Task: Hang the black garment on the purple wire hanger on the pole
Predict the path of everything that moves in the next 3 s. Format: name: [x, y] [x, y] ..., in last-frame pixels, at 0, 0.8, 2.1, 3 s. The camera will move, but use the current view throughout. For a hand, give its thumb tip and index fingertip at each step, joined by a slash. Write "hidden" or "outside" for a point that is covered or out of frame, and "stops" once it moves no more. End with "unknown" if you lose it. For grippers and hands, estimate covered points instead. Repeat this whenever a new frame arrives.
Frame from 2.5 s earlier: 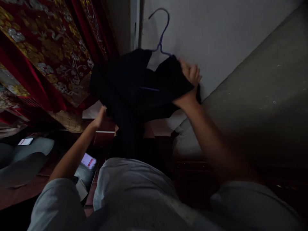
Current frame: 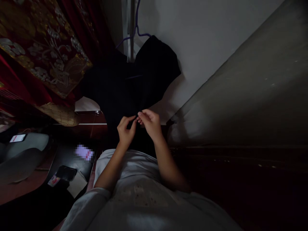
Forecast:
left hand: [136, 120]/[137, 117] [136, 121]/[138, 121] [150, 62]/[143, 65] [75, 100]/[86, 108]
right hand: [137, 112]/[140, 115] [139, 112]/[139, 112] [149, 63]/[147, 65] [124, 105]/[124, 106]

